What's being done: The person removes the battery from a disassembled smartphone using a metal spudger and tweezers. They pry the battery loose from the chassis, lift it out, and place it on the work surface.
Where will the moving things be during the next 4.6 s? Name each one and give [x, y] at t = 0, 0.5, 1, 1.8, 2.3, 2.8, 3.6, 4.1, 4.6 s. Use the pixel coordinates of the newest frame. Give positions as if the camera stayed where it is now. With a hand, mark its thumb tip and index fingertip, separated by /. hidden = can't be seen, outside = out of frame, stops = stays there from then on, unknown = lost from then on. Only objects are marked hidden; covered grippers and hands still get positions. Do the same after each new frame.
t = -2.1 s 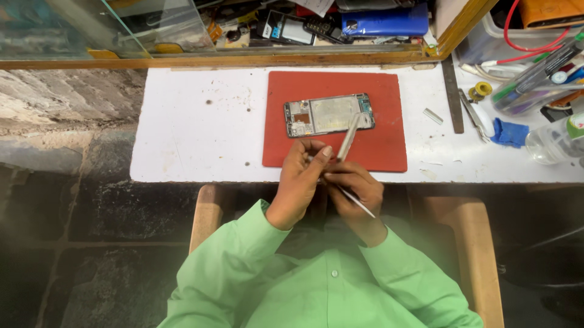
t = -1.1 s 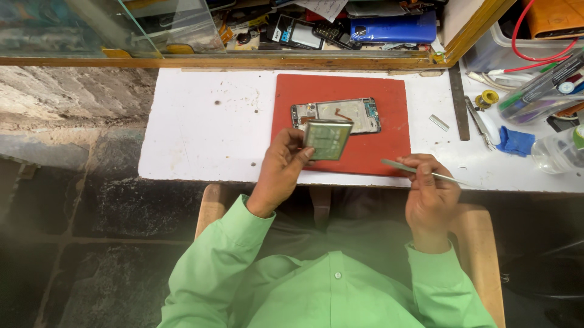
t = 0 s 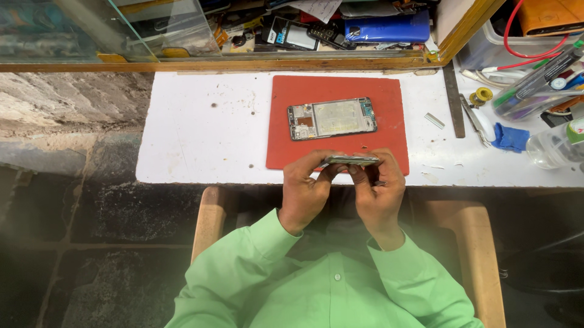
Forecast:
silver phone battery: [351, 160] [347, 152] [345, 153] [332, 148] [334, 146] [327, 146] [252, 114] [202, 107] [180, 105]
thin metal spudger: [383, 164] [382, 170] [383, 174] [436, 131] stops
opened smartphone chassis: [331, 118] [331, 118] [331, 118] [331, 118] [331, 118] [331, 118] [330, 119] [291, 113] [293, 120]
left hand: [338, 164]/[339, 155] [333, 153]/[338, 142] [336, 156]/[338, 133] [308, 134]/[346, 136] [314, 133]/[346, 134] [306, 136]/[328, 132] [231, 111]/[249, 99] [174, 107]/[191, 85] [151, 106]/[169, 84]
right hand: [352, 164]/[358, 161] [362, 156]/[352, 150] [365, 158]/[349, 154] [427, 127]/[433, 119] [442, 128]/[464, 115] [372, 299]/[436, 290] [350, 142]/[366, 72] [301, 142]/[336, 76] [304, 148]/[335, 88]

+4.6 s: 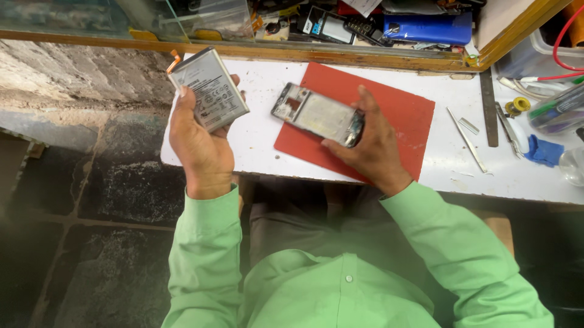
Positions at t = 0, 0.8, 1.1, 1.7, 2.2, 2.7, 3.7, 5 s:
silver phone battery: [209, 90] [274, 132] [289, 146] [182, 131] [212, 131] [237, 137] [289, 122] [367, 123]
opened smartphone chassis: [318, 115] [366, 107] [367, 108] [262, 122] [249, 128] [243, 119] [231, 112] [231, 112]
left hand: [180, 89]/[199, 68] [255, 129]/[267, 118] [270, 146]/[280, 132] [158, 141]/[168, 114] [187, 136]/[199, 113] [212, 136]/[227, 119] [279, 113]/[289, 113] [351, 93]/[365, 103]
right hand: [326, 144]/[365, 86] [373, 143]/[440, 84] [370, 145]/[443, 95] [252, 141]/[291, 93] [228, 155]/[254, 115] [233, 144]/[248, 124] [392, 183]/[394, 153] [379, 136]/[390, 111]

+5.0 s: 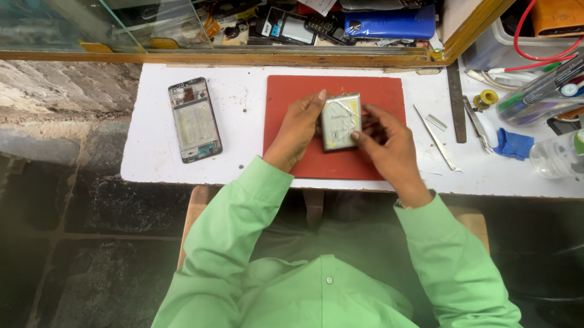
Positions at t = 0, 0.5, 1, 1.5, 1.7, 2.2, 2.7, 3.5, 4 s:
left hand: [323, 93]/[339, 102] [345, 126]/[344, 106] [346, 124]/[345, 105] [336, 102]/[344, 107] [340, 103]/[346, 106] stops
right hand: [354, 135]/[362, 109] [360, 110]/[358, 121] [356, 119]/[355, 116] [355, 125]/[354, 115] [357, 123]/[356, 117] [360, 109]/[359, 112] [363, 105]/[361, 115] [353, 105]/[361, 114] [364, 111]/[360, 112]

